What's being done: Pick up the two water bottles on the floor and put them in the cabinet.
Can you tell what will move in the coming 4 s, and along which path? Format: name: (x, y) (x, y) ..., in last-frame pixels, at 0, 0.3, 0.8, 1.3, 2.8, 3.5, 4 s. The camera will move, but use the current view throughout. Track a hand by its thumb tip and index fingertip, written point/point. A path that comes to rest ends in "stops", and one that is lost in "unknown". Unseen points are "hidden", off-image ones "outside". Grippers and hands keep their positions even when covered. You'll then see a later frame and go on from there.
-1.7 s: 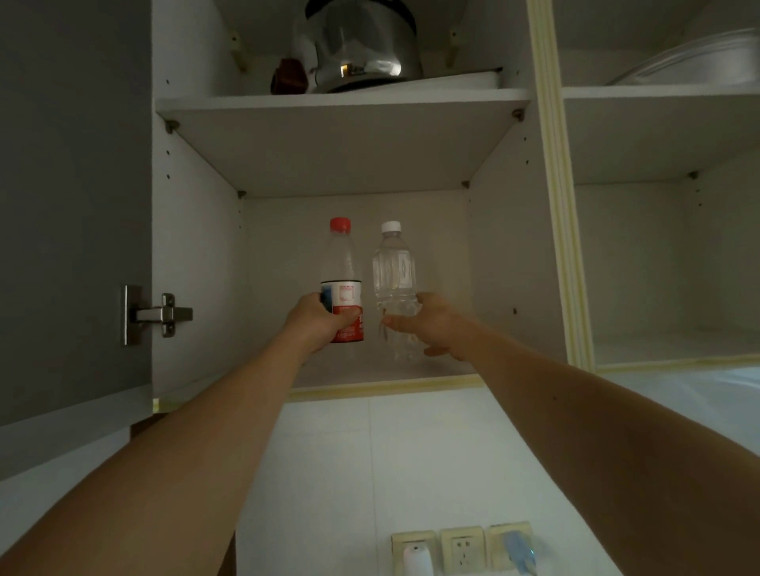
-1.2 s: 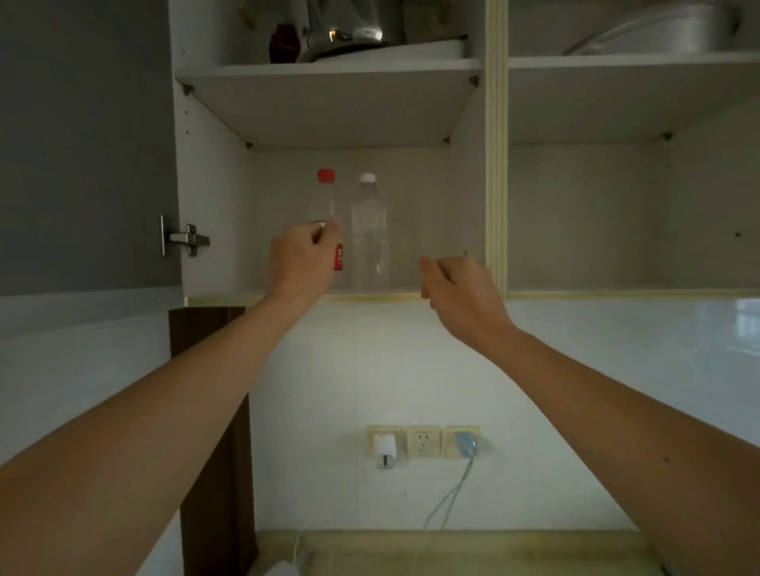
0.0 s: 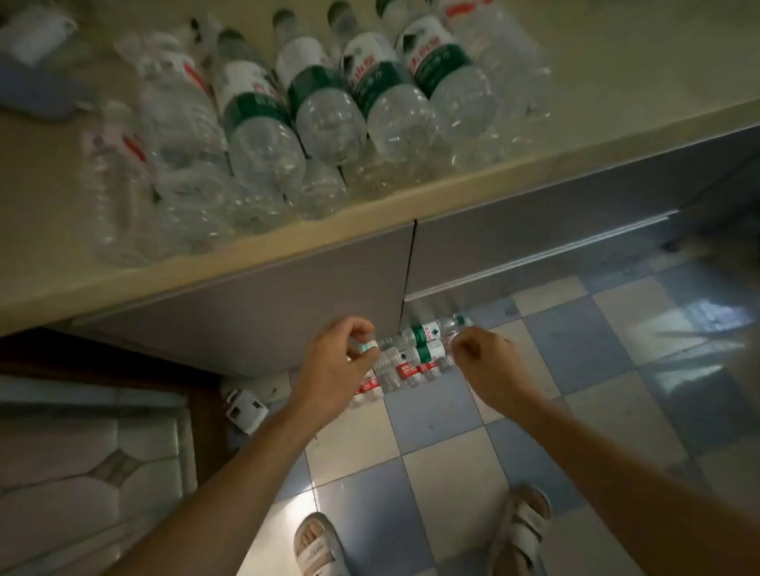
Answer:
clear ribbed bottle with red cap: (386, 360) (386, 360) (386, 360) (382, 367) (411, 413) (402, 416) (404, 409)
green-capped bottle with green label: (432, 350) (432, 350) (432, 350) (431, 353) (441, 407) stops
left hand: (378, 347)/(376, 334) (383, 365)/(370, 355) (370, 378)/(350, 373) (339, 376)/(343, 377) (403, 422)/(402, 403) (408, 418)/(390, 405) (413, 414)/(393, 400)
right hand: (460, 346)/(457, 363) (469, 352)/(466, 356) (457, 348)/(460, 347) (460, 337)/(459, 341) (440, 411)/(443, 396) (430, 415)/(438, 399) (431, 415)/(439, 398)

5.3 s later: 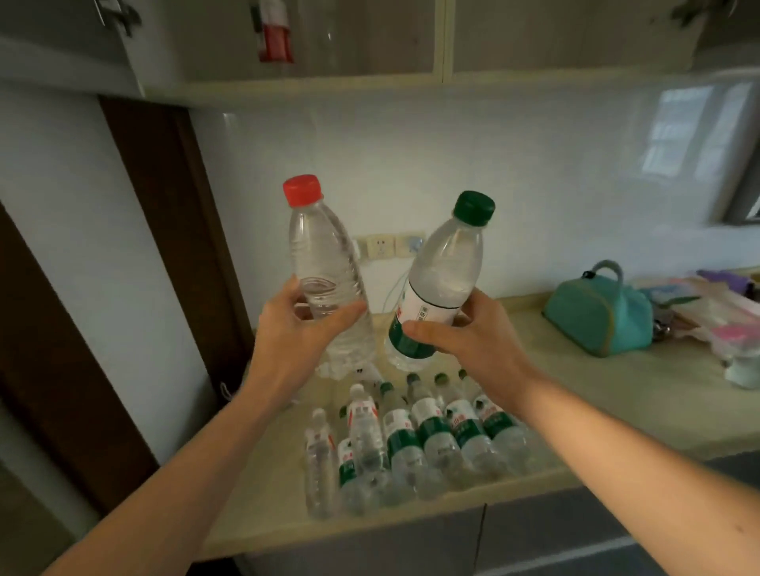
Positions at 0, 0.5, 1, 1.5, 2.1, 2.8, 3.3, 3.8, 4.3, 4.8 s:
clear ribbed bottle with red cap: (329, 280) (339, 10) outside outside (291, 5) (301, 7) (310, 0) (310, 0) hidden hidden
green-capped bottle with green label: (437, 283) (470, 44) outside outside (354, 7) (346, 12) (350, 7) (350, 7) hidden hidden
left hand: (362, 305)/(344, 284) (383, 39)/(341, 30) outside outside (318, 39)/(280, 15) (324, 38)/(297, 22) outside/(313, 18) (397, 145)/(381, 188) (454, 450)/(450, 458) outside
right hand: (407, 326)/(421, 290) (435, 91)/(454, 56) outside (335, 12)/(350, 5) (341, 38)/(350, 23) (335, 51)/(345, 40) (388, 2)/(398, 33) (449, 172)/(467, 204) (474, 470)/(487, 489) outside

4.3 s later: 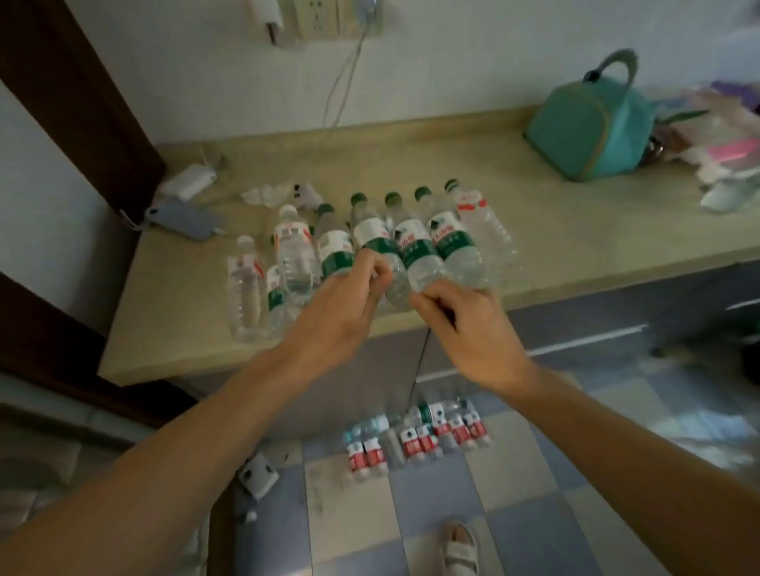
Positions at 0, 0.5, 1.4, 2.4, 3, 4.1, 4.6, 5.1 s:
blue-tinted bottle with blue cap: (367, 429) (367, 429) (367, 429) (380, 446) (410, 493) (412, 492) (412, 486) (414, 458)
green-capped bottle with green label: (435, 413) (435, 413) (435, 413) (437, 437) (456, 483) (451, 479) (444, 475) (457, 449)
left hand: (391, 272)/(386, 282) (426, 426)/(419, 423) (362, 437)/(343, 434) (373, 467)/(371, 464) (402, 490)/(399, 483) (424, 504)/(406, 485) (426, 493)/(412, 481) (434, 471)/(416, 457)
right hand: (415, 295)/(430, 316) (471, 428)/(468, 428) (450, 423)/(458, 407) (458, 448)/(459, 450) (468, 480)/(472, 480) (448, 492)/(456, 467) (435, 490)/(441, 472) (444, 469)/(450, 448)

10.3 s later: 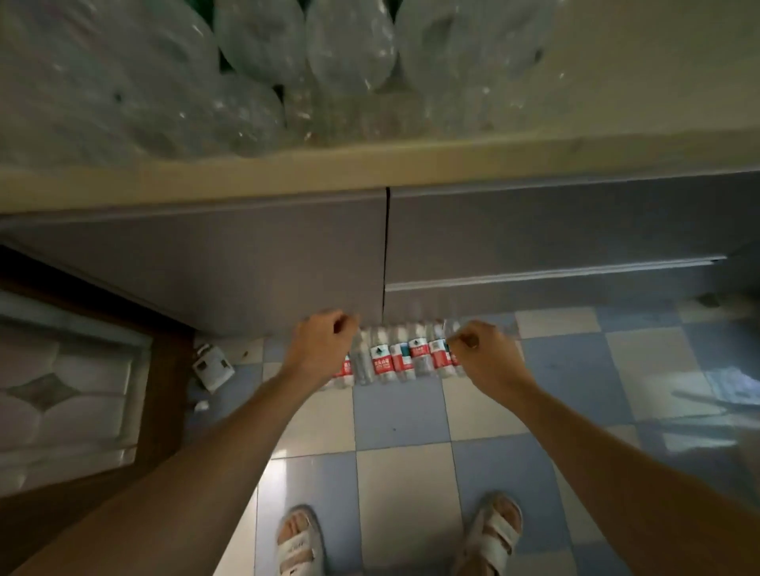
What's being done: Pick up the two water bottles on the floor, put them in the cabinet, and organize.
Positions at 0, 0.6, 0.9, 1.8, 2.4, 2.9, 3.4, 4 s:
red-capped bottle with red label: (344, 366) (344, 366) (319, 361) (317, 412) (314, 415) (302, 385) stops
red-capped bottle with red label: (335, 359) (335, 359) (336, 359) (333, 406) (335, 413) (324, 382) (328, 380) (333, 379)
left hand: (352, 316)/(340, 342) (324, 372)/(317, 374) (327, 374)/(311, 361) (329, 433)/(316, 417) (324, 397)/(312, 376) (312, 382)/(301, 364) (313, 389)/(297, 376) (319, 389)/(301, 377)
right hand: (456, 342)/(457, 356) (371, 377)/(371, 378) (339, 373)/(341, 360) (328, 433)/(339, 408) (328, 386)/(337, 371) (323, 376)/(326, 363) (321, 385)/(331, 362) (323, 390)/(335, 370)

